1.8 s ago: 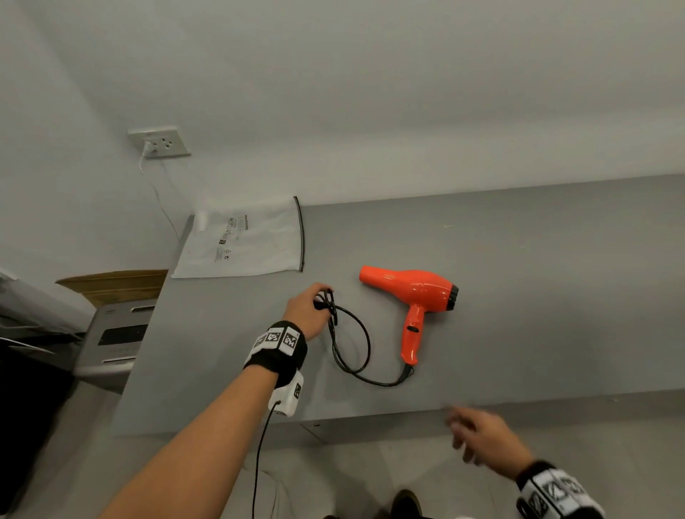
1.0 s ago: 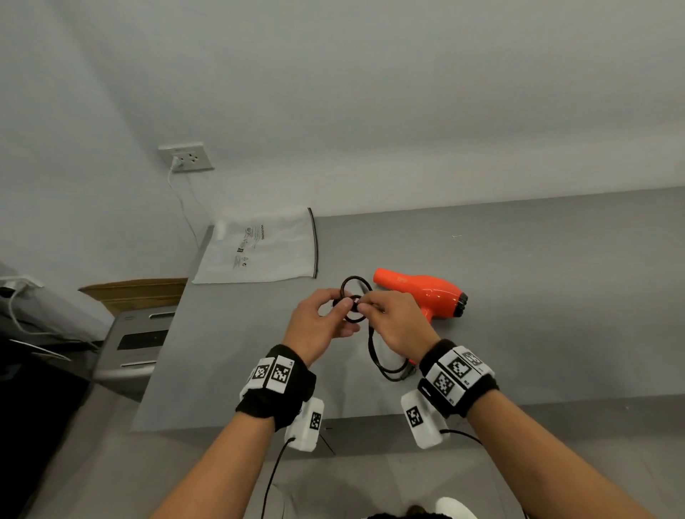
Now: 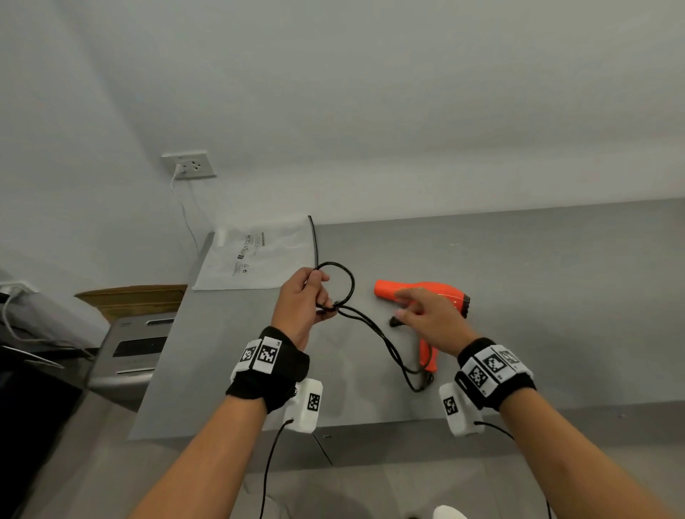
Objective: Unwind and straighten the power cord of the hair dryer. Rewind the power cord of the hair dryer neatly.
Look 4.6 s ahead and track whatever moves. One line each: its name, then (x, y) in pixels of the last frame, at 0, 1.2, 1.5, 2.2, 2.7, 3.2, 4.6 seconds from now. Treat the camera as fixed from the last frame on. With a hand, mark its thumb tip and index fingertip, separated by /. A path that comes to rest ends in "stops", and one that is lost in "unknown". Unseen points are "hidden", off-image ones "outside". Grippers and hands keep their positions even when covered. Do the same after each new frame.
orange hair dryer with black cord: (430, 294) (411, 311) (410, 325) (340, 350) (341, 353) (263, 367) (362, 359)
left hand: (316, 274)/(327, 280) (387, 261)/(388, 262) (349, 267)/(360, 265) (306, 233)/(321, 242) (290, 232)/(307, 240) (220, 242)/(237, 249) (350, 259)/(367, 259)
right hand: (397, 313)/(396, 294) (366, 311)/(362, 305) (404, 263)/(400, 271) (491, 267)/(491, 267) (357, 315)/(347, 316) (482, 262)/(479, 271) (357, 324)/(373, 338)

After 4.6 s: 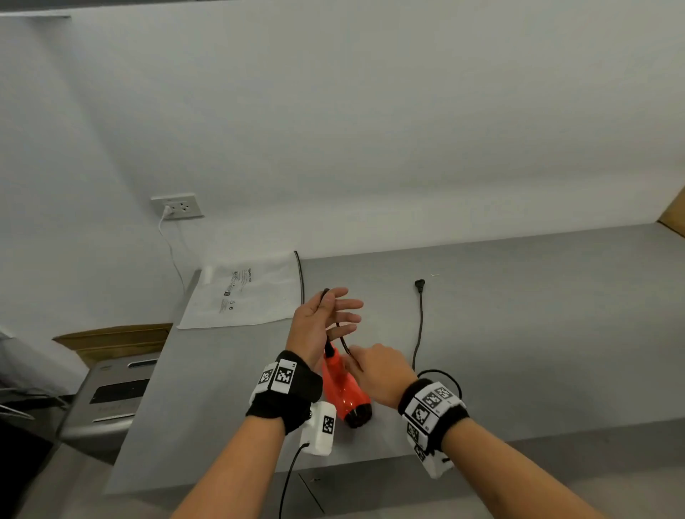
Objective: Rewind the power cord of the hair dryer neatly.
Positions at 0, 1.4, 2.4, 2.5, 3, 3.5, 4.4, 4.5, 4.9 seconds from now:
orange hair dryer with black cord: (346, 393) (343, 402) (340, 400) (340, 401) (343, 402) (344, 403) (331, 392) (329, 392) (345, 404)
left hand: (331, 294)/(347, 293) (344, 308)/(349, 303) (361, 318)/(359, 339) (358, 315)/(349, 339) (351, 323)/(357, 309) (364, 314)/(366, 334) (321, 293)/(331, 309) (322, 296)/(332, 311) (342, 299)/(350, 315)
right hand: (341, 357)/(357, 371) (353, 370)/(355, 366) (358, 324)/(370, 329) (357, 319)/(364, 324) (360, 370)/(363, 370) (370, 336)/(378, 335) (420, 428)/(428, 429) (414, 407)/(421, 410) (362, 312)/(364, 310)

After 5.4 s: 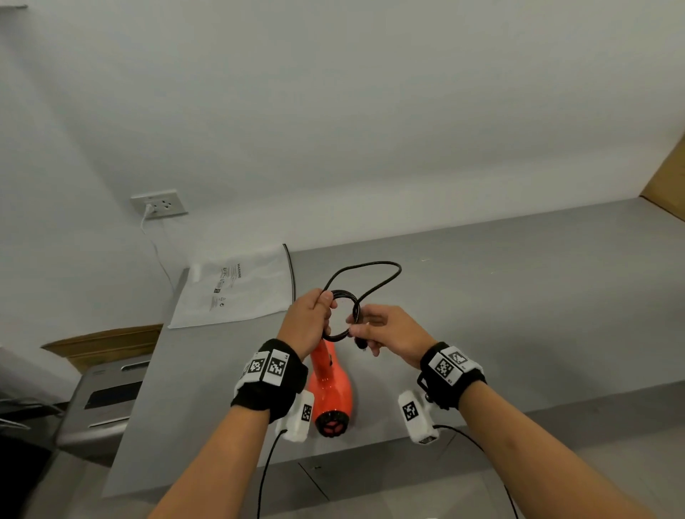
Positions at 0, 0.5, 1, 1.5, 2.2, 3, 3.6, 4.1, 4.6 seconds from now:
orange hair dryer with black cord: (331, 390) (325, 392) (340, 388) (338, 389) (324, 358) (338, 369) (341, 373) (339, 373) (328, 364)
left hand: (326, 292)/(335, 309) (319, 288)/(327, 302) (330, 284)/(338, 298) (322, 284)/(332, 298) (305, 264)/(318, 276) (318, 281)/(330, 293) (331, 285)/(340, 297) (337, 289)/(350, 297) (259, 315)/(269, 300)
right hand: (352, 327)/(351, 325) (456, 333)/(457, 340) (347, 306)/(348, 309) (346, 327)/(354, 315) (379, 412)/(385, 415) (351, 317)/(342, 334) (355, 308)/(344, 324) (342, 286)/(342, 291) (358, 287)/(360, 290)

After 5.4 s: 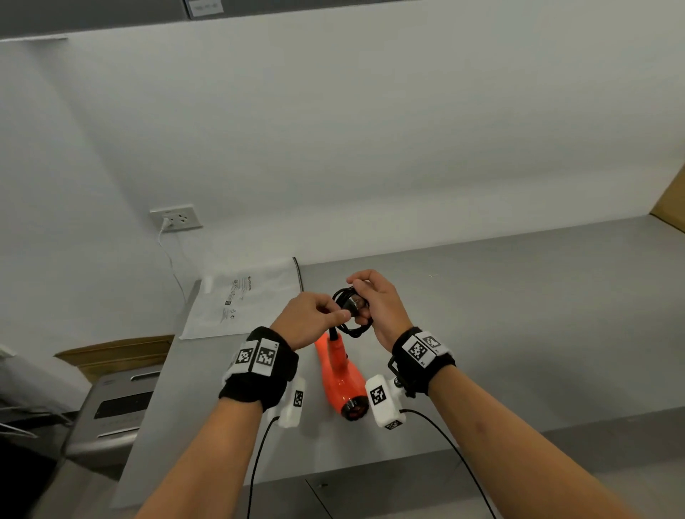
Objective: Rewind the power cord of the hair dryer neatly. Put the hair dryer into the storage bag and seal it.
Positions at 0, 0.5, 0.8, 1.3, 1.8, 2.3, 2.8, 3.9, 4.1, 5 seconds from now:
orange hair dryer with black cord: (342, 383) (346, 384) (347, 383) (355, 385) (366, 368) (374, 378) (375, 389) stops
translucent zip storage bag: (244, 300) (244, 300) (244, 300) (244, 300) (244, 300) (244, 300) (244, 300) (289, 315) (301, 319) (331, 338)
left hand: (348, 311)/(339, 321) (348, 304)/(346, 295) (312, 292)/(318, 273) (365, 289)/(362, 255) (377, 399)/(368, 361) (389, 415)/(389, 375) unknown
right hand: (358, 284)/(350, 284) (360, 296)/(355, 291) (362, 304)/(360, 299) (362, 300)/(359, 295) (448, 341)/(436, 330) (457, 379)/(443, 370) unknown

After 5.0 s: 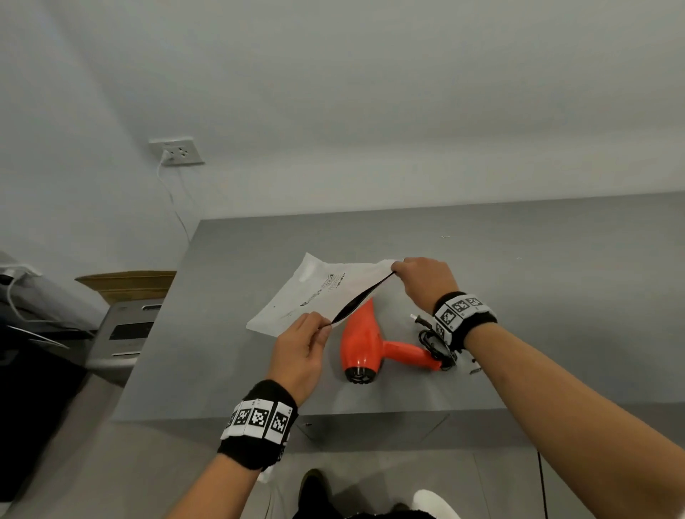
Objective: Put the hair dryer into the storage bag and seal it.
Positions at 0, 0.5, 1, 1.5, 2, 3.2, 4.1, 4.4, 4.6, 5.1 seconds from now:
orange hair dryer with black cord: (364, 345) (364, 345) (364, 345) (365, 329) (392, 268) (363, 283) (325, 336) (333, 316) (341, 316) (330, 325)
translucent zip storage bag: (319, 292) (329, 290) (333, 291) (295, 283) (282, 272) (356, 269) (351, 305) (339, 281) (344, 283) (343, 286)
left hand: (327, 328)/(329, 335) (336, 342)/(336, 344) (297, 278)/(298, 283) (308, 297)/(307, 302) (310, 284)/(310, 286) (371, 309)/(372, 311) (331, 217)/(331, 221) (283, 206)/(285, 209) (271, 227)/(276, 228) (269, 238)/(278, 235)
right hand: (410, 273)/(401, 275) (370, 295)/(362, 301) (381, 287)/(376, 300) (401, 354)/(411, 332) (393, 317)/(385, 333) (369, 299)/(358, 301) (376, 251)/(397, 284) (390, 237)/(385, 240) (386, 229)/(380, 232) (283, 240)/(285, 231)

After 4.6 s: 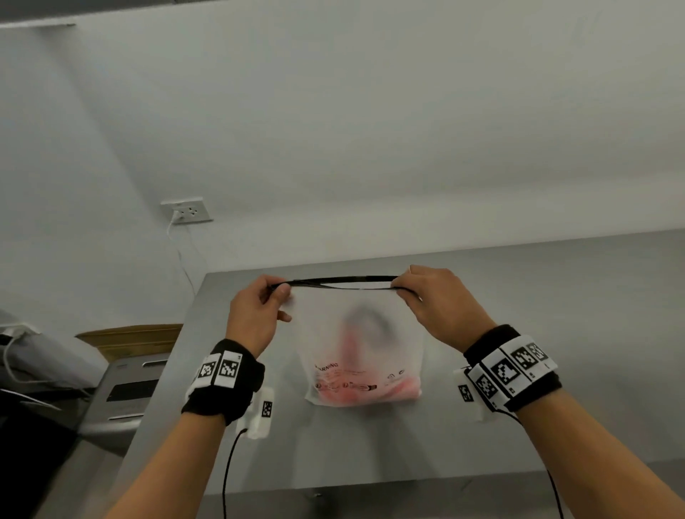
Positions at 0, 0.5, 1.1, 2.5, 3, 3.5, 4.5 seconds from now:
orange hair dryer with black cord: (355, 377) (341, 386) (352, 377) (340, 394) hidden hidden hidden
translucent zip storage bag: (358, 342) (356, 346) (355, 345) (376, 399) hidden hidden hidden
left hand: (282, 287)/(288, 288) (281, 299)/(290, 296) (283, 296)/(290, 294) (349, 381)/(361, 364) unknown
right hand: (397, 288)/(391, 290) (296, 303)/(297, 292) (389, 278)/(391, 284) (415, 381)/(418, 373) unknown

